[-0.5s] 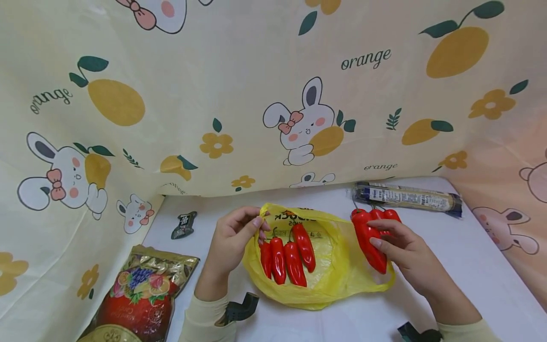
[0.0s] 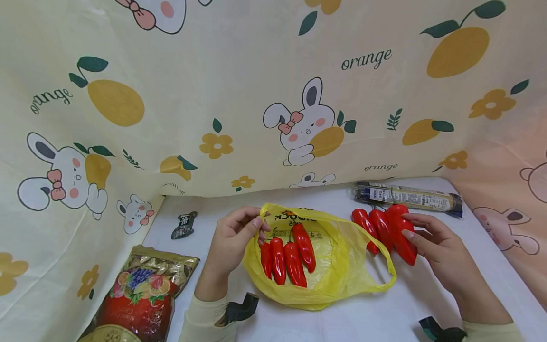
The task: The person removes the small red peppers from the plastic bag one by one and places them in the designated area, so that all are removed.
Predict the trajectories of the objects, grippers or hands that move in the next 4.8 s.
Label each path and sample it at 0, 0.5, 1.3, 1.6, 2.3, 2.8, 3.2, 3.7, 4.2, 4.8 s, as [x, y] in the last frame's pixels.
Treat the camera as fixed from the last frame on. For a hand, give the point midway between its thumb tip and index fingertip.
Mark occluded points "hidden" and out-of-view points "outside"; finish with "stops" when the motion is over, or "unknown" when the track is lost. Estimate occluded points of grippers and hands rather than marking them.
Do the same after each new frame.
small red pepper: [401, 234] [414, 230] [413, 236] [408, 238] stops
right hand: [406, 222] [417, 217] [414, 224] [409, 226] [408, 228] [416, 222] [420, 209] [397, 212] [356, 231] [319, 242]

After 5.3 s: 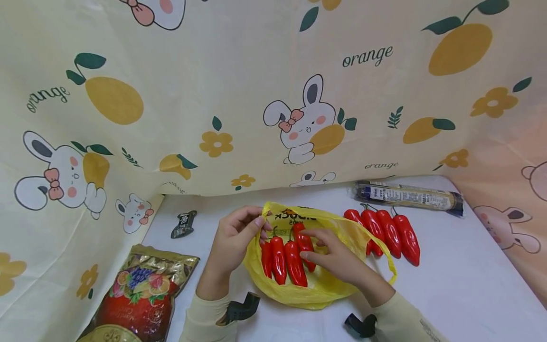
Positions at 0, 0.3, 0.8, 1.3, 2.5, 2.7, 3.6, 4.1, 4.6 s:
small red pepper: [304, 245] [304, 245] [308, 243] [313, 251] [344, 261] [361, 256] [423, 234] [433, 232] [430, 244]
right hand: [305, 243] [301, 248] [309, 249] [309, 246] [346, 261] [364, 257] [425, 229] [436, 225] [429, 232]

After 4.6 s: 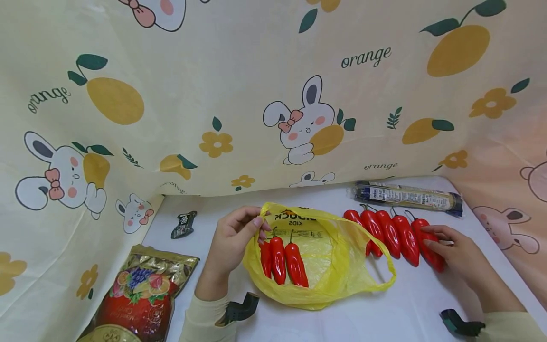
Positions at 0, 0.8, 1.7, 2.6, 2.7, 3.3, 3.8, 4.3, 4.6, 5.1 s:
small red pepper: [296, 265] [296, 265] [296, 265] [296, 265] [296, 265] [296, 265] [296, 265] [298, 266] [299, 263] [309, 261]
yellow plastic bag: [315, 258] [315, 259] [314, 259] [314, 258] [314, 258] [313, 268] [314, 282] [316, 286] [317, 285] [299, 271]
right hand: [429, 233] [429, 227] [414, 218] [345, 244] [338, 246] [304, 246] [292, 259] [295, 258] [296, 252] [305, 249]

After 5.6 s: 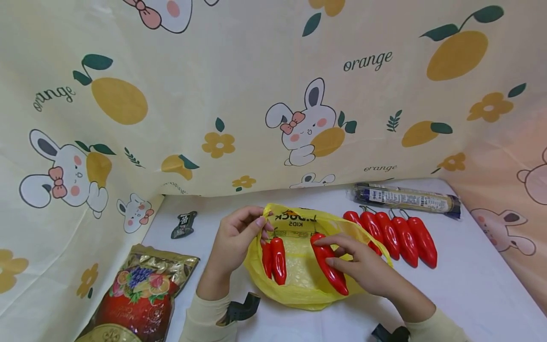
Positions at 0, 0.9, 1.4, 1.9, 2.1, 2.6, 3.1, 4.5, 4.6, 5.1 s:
small red pepper: [329, 264] [392, 247] [422, 243] [443, 239] [446, 239] [441, 242] [437, 241] [432, 238] stops
right hand: [325, 252] [393, 233] [422, 227] [442, 224] [449, 226] [442, 230] [443, 226] [436, 214] [430, 213] [395, 222]

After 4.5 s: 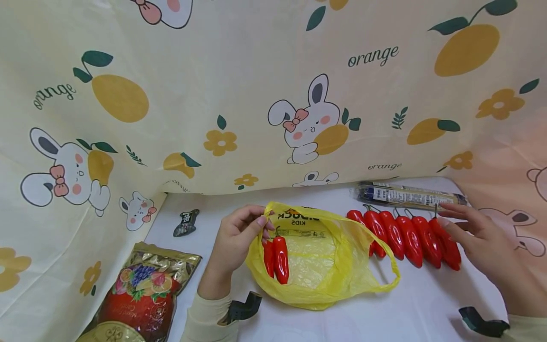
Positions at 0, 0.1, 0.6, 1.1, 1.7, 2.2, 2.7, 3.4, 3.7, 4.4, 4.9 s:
small red pepper: [280, 259] [280, 259] [280, 259] [280, 259] [280, 259] [280, 259] [280, 259] [281, 261] [289, 264] [300, 260] [308, 260]
yellow plastic bag: hidden hidden [316, 259] [317, 258] [313, 261] [309, 274] [311, 284] [311, 284] [312, 285] [310, 287] [299, 275]
right hand: [442, 213] [436, 213] [400, 222] [358, 234] [314, 235] [289, 242] [281, 257] [283, 255] [285, 255] [297, 253] [306, 252]

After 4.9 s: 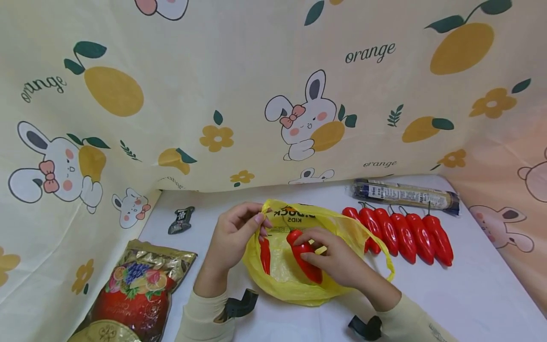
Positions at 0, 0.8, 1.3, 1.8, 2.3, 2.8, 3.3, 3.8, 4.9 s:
small red pepper: [304, 256] [338, 253] [375, 250] [424, 243] [459, 239] [465, 243] [459, 242] stops
yellow plastic bag: [296, 272] [312, 255] [313, 255] [312, 255] [312, 254] [312, 254] [312, 254] [312, 254] hidden
right hand: [303, 249] [338, 243] [377, 237] [425, 230] [461, 226] [468, 228] [459, 229] [468, 222] [403, 216]

